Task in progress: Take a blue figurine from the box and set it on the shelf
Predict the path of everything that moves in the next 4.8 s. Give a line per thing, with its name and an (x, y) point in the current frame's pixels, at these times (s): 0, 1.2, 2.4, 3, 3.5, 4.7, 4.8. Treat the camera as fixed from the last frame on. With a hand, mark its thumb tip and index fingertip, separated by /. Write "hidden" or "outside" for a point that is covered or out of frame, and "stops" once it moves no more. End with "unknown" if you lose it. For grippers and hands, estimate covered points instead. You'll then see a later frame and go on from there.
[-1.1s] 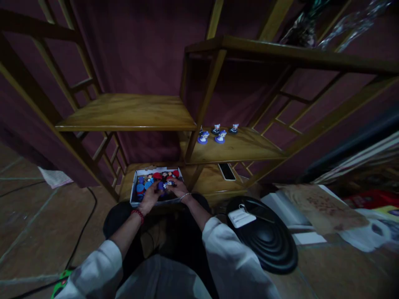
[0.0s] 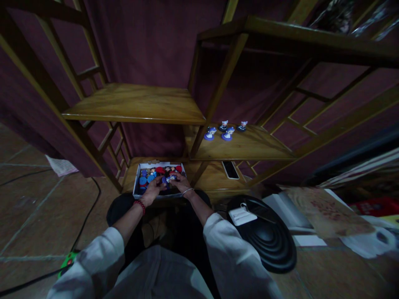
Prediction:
left hand: (166, 185)/(166, 176) (167, 183)/(167, 177) (167, 178)/(166, 178) stops

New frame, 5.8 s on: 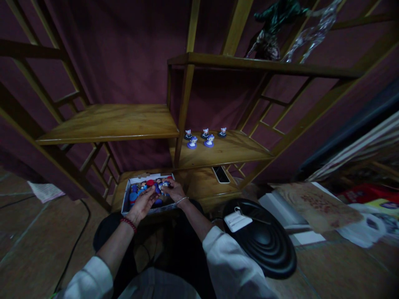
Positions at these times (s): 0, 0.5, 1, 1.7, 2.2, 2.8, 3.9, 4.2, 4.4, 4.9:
right hand: (161, 187)/(161, 181) (161, 187)/(161, 181) (161, 187)/(161, 182) (161, 187)/(161, 181) (160, 187)/(160, 181) (159, 187)/(158, 182) (155, 190)/(151, 186) (155, 190)/(150, 187) (156, 191)/(151, 187) (155, 189)/(153, 184)

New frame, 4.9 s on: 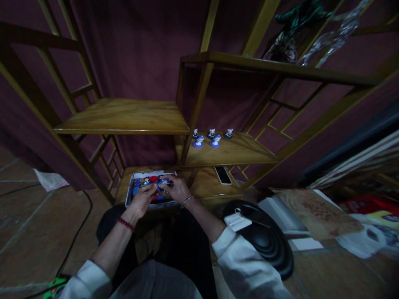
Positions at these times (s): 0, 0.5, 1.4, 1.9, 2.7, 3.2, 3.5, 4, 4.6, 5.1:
left hand: (159, 186)/(158, 187) (158, 184)/(157, 184) (154, 183)/(157, 176) (154, 182)/(157, 175) (156, 182)/(157, 174) (157, 181)/(157, 174) (157, 183)/(156, 176) (157, 186)/(156, 178) (158, 187)/(157, 177) (155, 186)/(154, 173)

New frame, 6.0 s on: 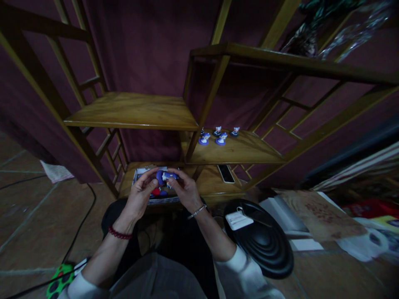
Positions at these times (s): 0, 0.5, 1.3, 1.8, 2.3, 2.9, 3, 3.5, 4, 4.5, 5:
blue figurine with round base: (166, 177) (166, 177) (166, 177) (165, 177) (164, 177) (163, 180) (162, 180) (158, 178) (153, 178) stops
left hand: (158, 180)/(158, 169) (156, 180)/(157, 169) (157, 177)/(159, 169) (157, 177)/(160, 169) (156, 177)/(158, 170) (155, 180)/(157, 172) (155, 181)/(158, 174) (150, 183)/(152, 177) (145, 186)/(150, 177) (146, 185)/(150, 176) (148, 184)/(154, 180)
right hand: (169, 179)/(167, 171) (169, 180)/(169, 173) (170, 183)/(169, 175) (170, 181)/(169, 174) (169, 181)/(168, 173) (166, 181)/(164, 174) (164, 183)/(162, 174) (157, 179)/(157, 172) (153, 179)/(154, 173) (154, 180)/(155, 172) (155, 182)/(155, 175)

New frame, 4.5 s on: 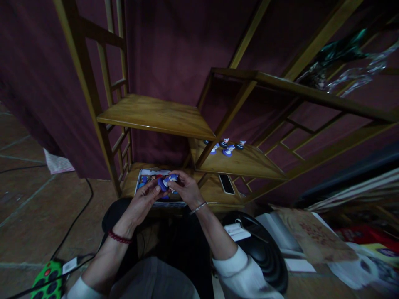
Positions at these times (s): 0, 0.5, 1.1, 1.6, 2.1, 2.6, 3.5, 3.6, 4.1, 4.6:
blue figurine with round base: (167, 181) (169, 182) (169, 188) (169, 188) (173, 193) (174, 195) (182, 196) (182, 195) (181, 191) (178, 190)
left hand: (161, 187)/(164, 178) (164, 186)/(168, 182) (164, 189)/(166, 184) (166, 188)/(167, 180) (172, 195)/(173, 181) (169, 194)/(171, 184) (176, 192)/(178, 188) (176, 191)/(179, 187) (176, 188)/(174, 181) (171, 188)/(172, 183)
right hand: (168, 183)/(168, 175) (169, 185)/(169, 178) (169, 190)/(170, 186) (170, 191)/(171, 186) (173, 198)/(173, 191) (173, 198)/(173, 194) (182, 195)/(179, 193) (182, 194)/(179, 192) (180, 193)/(180, 189) (177, 192)/(177, 186)

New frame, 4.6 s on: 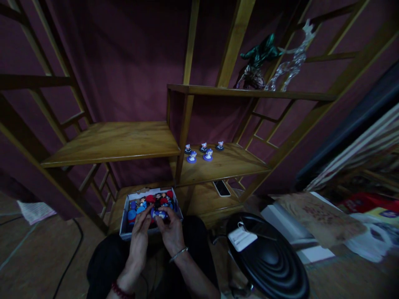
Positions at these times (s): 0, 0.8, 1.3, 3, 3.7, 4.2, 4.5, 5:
blue figurine with round base: (159, 214) (149, 214) (146, 215) (147, 219) (147, 223) (148, 223) (147, 223) (141, 222)
left hand: (149, 215)/(152, 208) (142, 216)/(142, 210) (138, 217)/(139, 211) (137, 217)/(139, 215) (137, 225)/(144, 214) (139, 225)/(145, 215) (138, 225)/(144, 215) (133, 224)/(138, 215)
right hand: (157, 217)/(157, 210) (150, 217)/(149, 209) (148, 217)/(149, 210) (147, 226)/(150, 218) (147, 229)/(147, 219) (148, 228)/(148, 221) (147, 225)/(146, 220) (142, 229)/(139, 217)

